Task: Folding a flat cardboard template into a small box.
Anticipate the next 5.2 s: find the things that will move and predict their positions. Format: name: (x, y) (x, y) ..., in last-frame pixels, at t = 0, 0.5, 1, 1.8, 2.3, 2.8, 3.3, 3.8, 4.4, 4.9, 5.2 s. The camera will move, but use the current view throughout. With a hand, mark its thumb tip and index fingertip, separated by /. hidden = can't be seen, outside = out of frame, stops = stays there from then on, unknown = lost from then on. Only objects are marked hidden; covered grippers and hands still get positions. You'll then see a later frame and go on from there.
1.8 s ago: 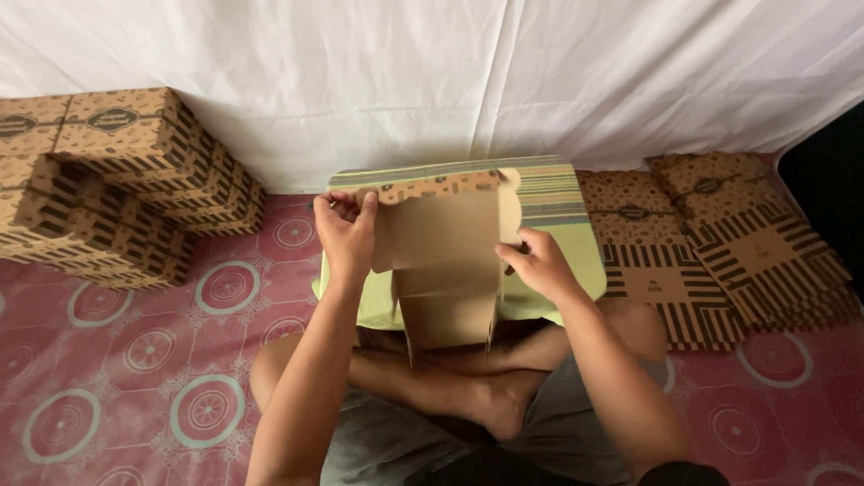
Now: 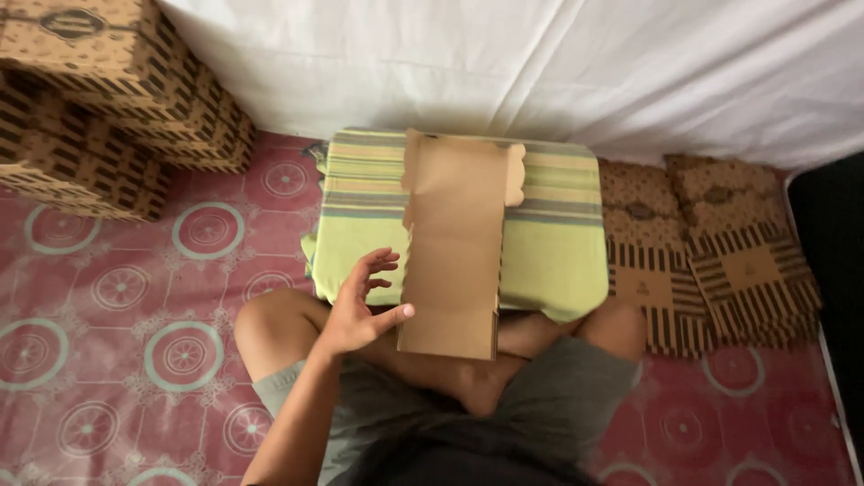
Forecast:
brown cardboard box template: (454, 246) (461, 248) (460, 220) (461, 205) (462, 196) stops
left hand: (416, 316)/(389, 252) (402, 371)/(408, 327) (425, 323)/(438, 306) (469, 294)/(470, 279) (498, 285)/(492, 268) (507, 285)/(489, 271) (508, 284)/(496, 273) (501, 274)/(500, 264) (500, 273)/(500, 261) stops
right hand: (652, 471)/(652, 470) (483, 363)/(484, 334) (505, 289)/(499, 282) (516, 265)/(534, 229) (514, 264)/(526, 238) (504, 268)/(516, 244) (503, 267)/(513, 247) (502, 267)/(513, 250) (501, 268)/(510, 250) stops

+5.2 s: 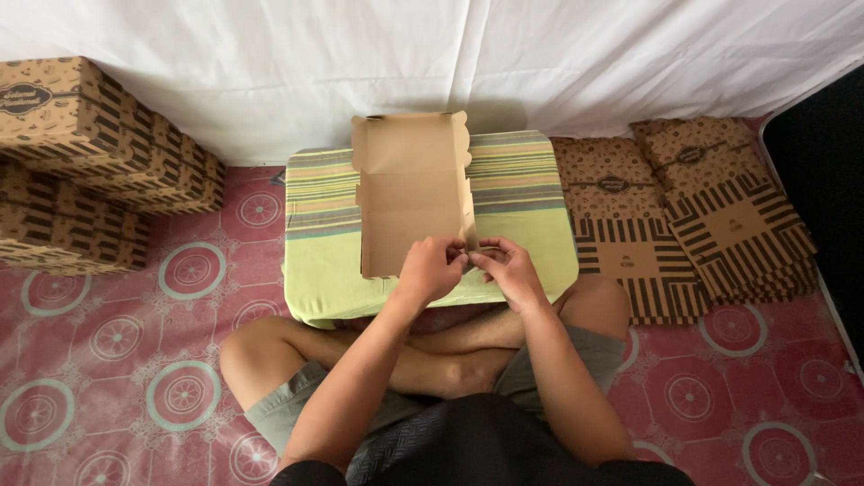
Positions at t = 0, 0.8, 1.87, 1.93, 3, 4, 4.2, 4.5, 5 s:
brown cardboard box template: (413, 194) (416, 196) (411, 191) (408, 192) (422, 182) (416, 183) (416, 182) (421, 178) (423, 177)
left hand: (462, 262)/(460, 248) (462, 261)/(459, 234) (450, 243)/(452, 228) (445, 236)/(449, 225) (303, 450)/(298, 449) (386, 259)/(372, 254) (382, 261)/(371, 252) (387, 268)/(375, 256) (404, 260)/(386, 254)
right hand: (473, 258)/(477, 243) (479, 257)/(483, 246) (457, 254)/(482, 224) (453, 256)/(482, 217) (486, 236)/(496, 215) (386, 270)/(397, 254) (393, 271)/(399, 253) (416, 261)/(412, 245) (423, 263)/(416, 247)

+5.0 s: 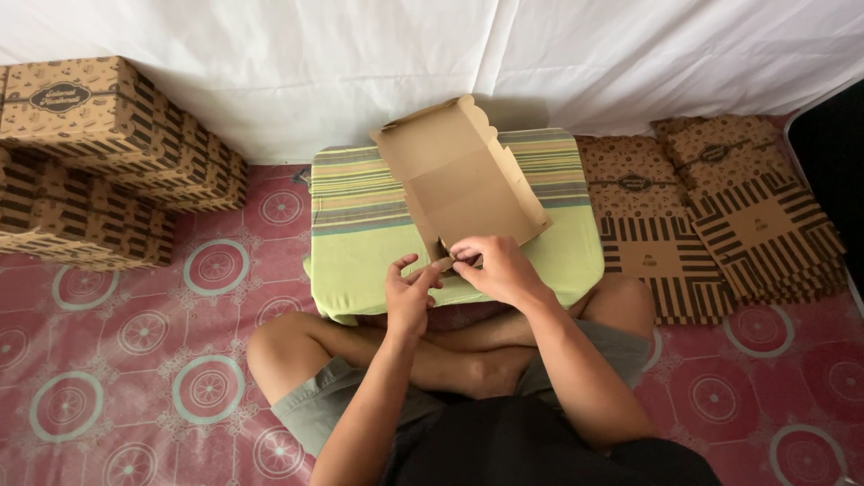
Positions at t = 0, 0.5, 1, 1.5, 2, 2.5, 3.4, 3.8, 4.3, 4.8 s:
brown cardboard box template: (456, 182) (456, 179) (455, 179) (454, 176) (455, 178) (454, 176) (454, 176) (451, 177) (440, 186) (438, 185)
left hand: (435, 265)/(415, 258) (443, 262)/(418, 258) (440, 264)/(420, 257) (437, 266)/(411, 247) (456, 272)/(445, 253) (455, 274)/(442, 261) (449, 279)/(443, 259) (435, 268)/(441, 263) (403, 263)/(407, 265) (412, 266)/(417, 267)
right hand: (457, 268)/(450, 253) (452, 268)/(448, 253) (450, 264)/(443, 254) (445, 262)/(442, 249) (444, 259)/(447, 243) (449, 260)/(453, 246) (458, 254)/(453, 239) (459, 252)/(452, 237) (506, 218)/(514, 210) (421, 265)/(420, 244)

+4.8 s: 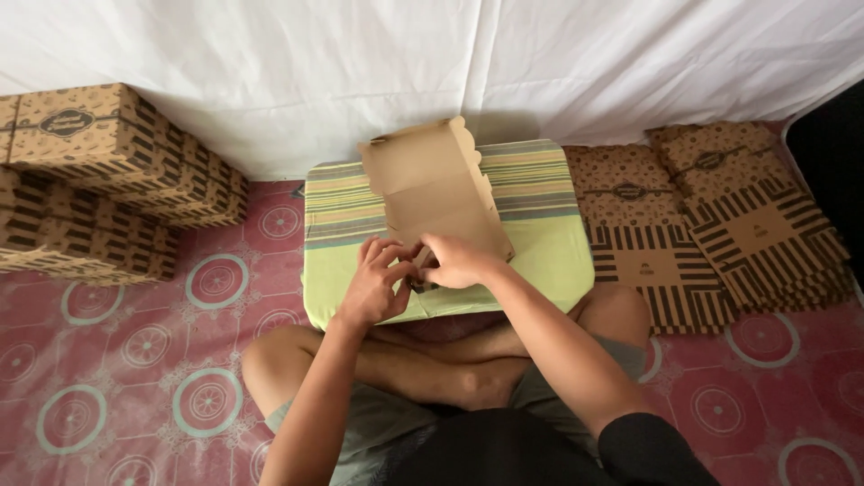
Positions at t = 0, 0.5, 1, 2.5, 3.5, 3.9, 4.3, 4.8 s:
left hand: (409, 277)/(413, 278) (408, 288)/(413, 280) (402, 282)/(404, 290) (413, 307)/(411, 279) (410, 300)/(378, 275) (406, 294)/(387, 279) (406, 294)/(389, 276) (408, 289)/(399, 284)
right hand: (417, 276)/(416, 256) (420, 277)/(421, 262) (495, 243)/(505, 216) (513, 286)/(496, 256) (497, 286)/(510, 250) (495, 276)/(501, 269) (497, 276)/(496, 265) (495, 281)/(494, 269)

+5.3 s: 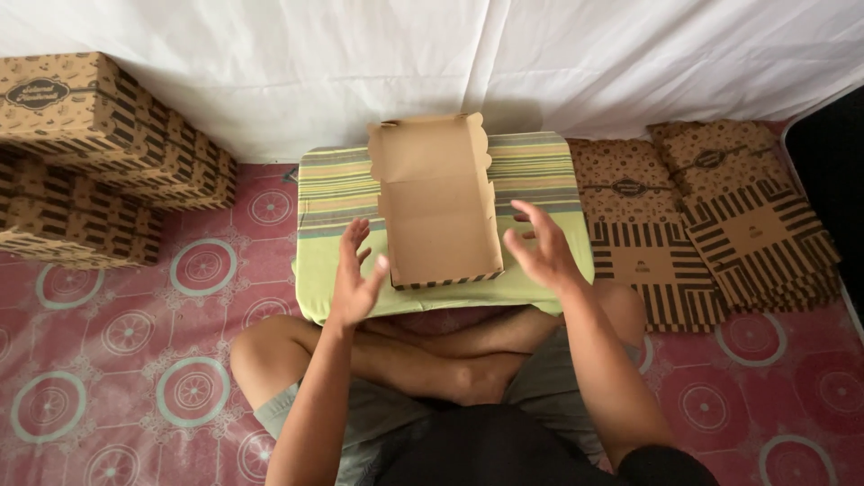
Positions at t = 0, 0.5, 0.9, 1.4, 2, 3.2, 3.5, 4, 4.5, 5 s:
brown cardboard box template: (435, 201) (434, 203) (436, 202) (437, 205) (440, 208) (405, 216) (403, 218) (391, 224) stops
left hand: (392, 259)/(360, 219) (398, 214)/(379, 194) (396, 224)/(378, 203) (412, 206)/(392, 200) (399, 192)/(375, 188) (351, 203)/(356, 193) (350, 214)/(329, 187) (436, 232)/(429, 238) stops
right hand: (504, 234)/(509, 204) (474, 185)/(465, 199) (483, 185)/(472, 191) (474, 180)/(476, 194) (485, 169)/(483, 172) (452, 233)/(457, 224) (453, 234)/(458, 222) (439, 236)/(442, 224) (438, 248)/(441, 234) (453, 245)/(456, 219)

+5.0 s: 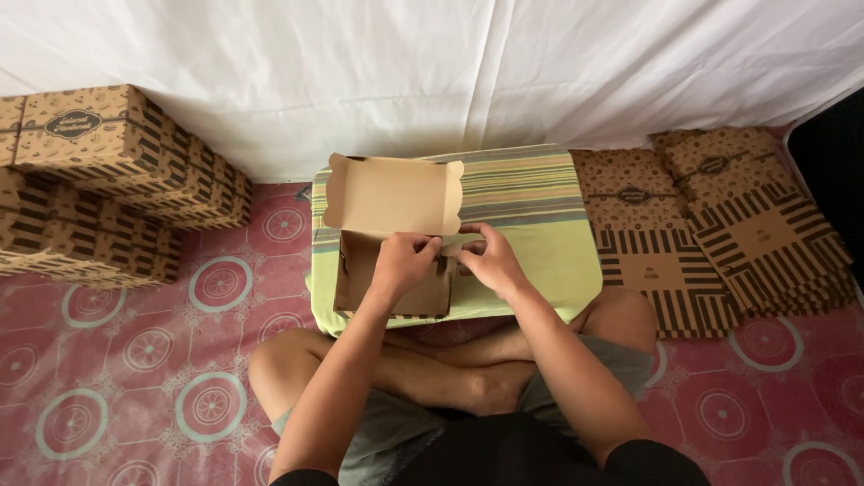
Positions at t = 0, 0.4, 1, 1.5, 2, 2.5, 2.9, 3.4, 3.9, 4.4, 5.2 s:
brown cardboard box template: (393, 235) (392, 234) (394, 235) (404, 234) (403, 233) (401, 233) (403, 234) (405, 232) (408, 233) (407, 234) (427, 244)
left hand: (435, 244)/(436, 247) (435, 243)/(437, 246) (434, 242)/(435, 243) (443, 241)/(442, 242) (443, 244)/(442, 243) (445, 248)/(442, 243) (446, 250)/(446, 248) (450, 243)/(449, 250) (450, 248)/(442, 249) (455, 250)/(453, 270) (468, 223)/(473, 247)
right hand: (456, 254)/(459, 229) (451, 251)/(460, 232) (451, 247)/(460, 231) (458, 248)/(468, 232) (457, 249)/(466, 232) (454, 250)/(466, 232) (454, 250)/(468, 233) (462, 248)/(467, 236) (461, 248)/(466, 237) (471, 257)/(458, 240) (482, 239)/(492, 221)

